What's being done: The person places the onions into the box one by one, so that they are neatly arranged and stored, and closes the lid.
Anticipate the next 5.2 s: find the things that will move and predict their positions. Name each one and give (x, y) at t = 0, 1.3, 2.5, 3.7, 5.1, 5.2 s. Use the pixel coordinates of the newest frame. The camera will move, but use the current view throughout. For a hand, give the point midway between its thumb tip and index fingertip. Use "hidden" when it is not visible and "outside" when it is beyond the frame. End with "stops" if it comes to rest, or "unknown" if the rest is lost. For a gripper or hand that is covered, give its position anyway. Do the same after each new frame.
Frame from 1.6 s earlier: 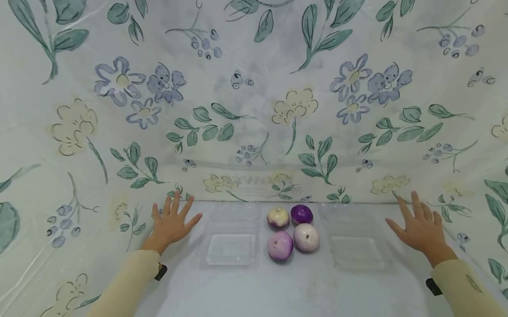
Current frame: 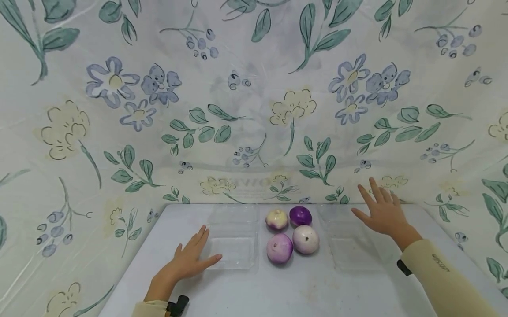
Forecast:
right hand: (341, 197) (307, 206) (288, 216) (271, 228) (254, 249) (253, 251)

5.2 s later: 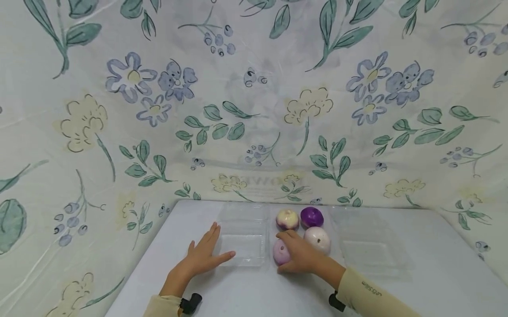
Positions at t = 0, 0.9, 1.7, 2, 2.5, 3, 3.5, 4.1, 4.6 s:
light purple onion: (284, 252) (283, 251) (283, 233) (279, 228) (272, 221) (261, 217) (249, 223) (238, 232) (233, 237)
right hand: (264, 250) (263, 251) (261, 233) (259, 226) (252, 219) (241, 215) (229, 220) (219, 230) (214, 235)

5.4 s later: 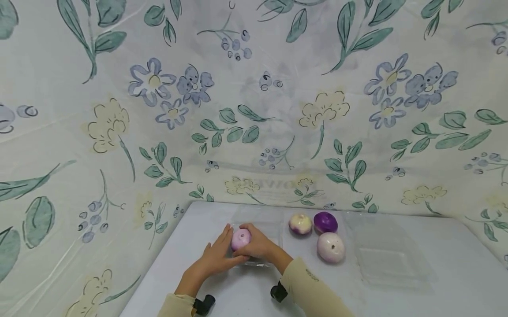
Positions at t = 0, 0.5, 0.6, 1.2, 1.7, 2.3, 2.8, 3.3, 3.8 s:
right hand: (224, 240) (224, 239) (224, 238) (228, 234) (236, 230) (240, 231) (248, 226) (254, 223) (261, 219)

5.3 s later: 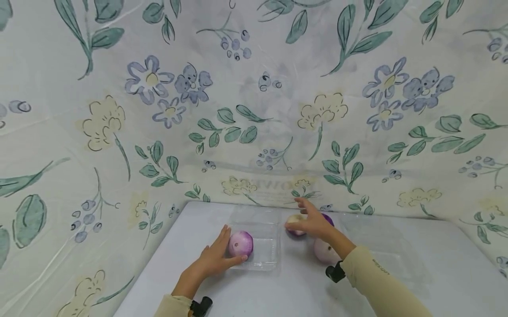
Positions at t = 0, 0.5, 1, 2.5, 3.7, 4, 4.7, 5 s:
cream onion with purple base: (296, 225) (296, 225) (296, 227) (291, 229) (288, 235) (290, 232) (297, 230) (296, 229)
right hand: (277, 209) (279, 209) (277, 210) (273, 226) (269, 238) (271, 235) (277, 230) (276, 228)

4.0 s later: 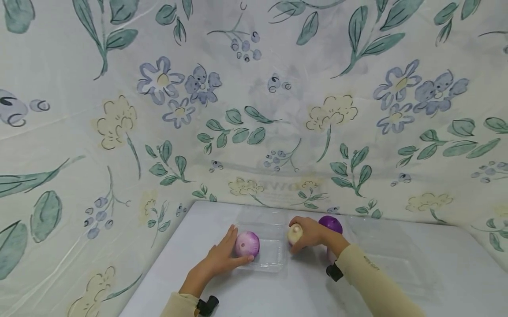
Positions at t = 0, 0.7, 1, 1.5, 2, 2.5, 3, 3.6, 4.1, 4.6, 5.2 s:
cream onion with purple base: (297, 234) (304, 231) (303, 230) (299, 229) (293, 227) (287, 228) (283, 229) (274, 235) (270, 241) (269, 245) (267, 247)
right hand: (277, 237) (283, 232) (283, 229) (278, 230) (273, 227) (269, 226) (264, 228) (257, 233) (253, 240) (253, 243) (251, 245)

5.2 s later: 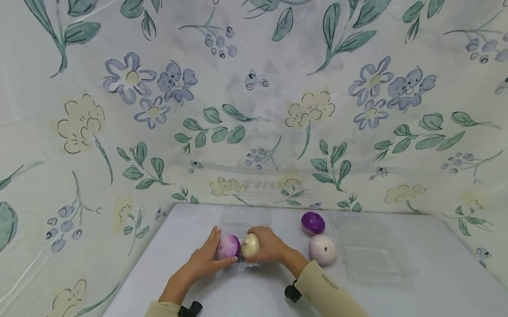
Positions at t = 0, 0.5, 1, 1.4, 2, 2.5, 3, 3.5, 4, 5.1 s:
right hand: (234, 246) (233, 244) (233, 243) (237, 242) (252, 217) stops

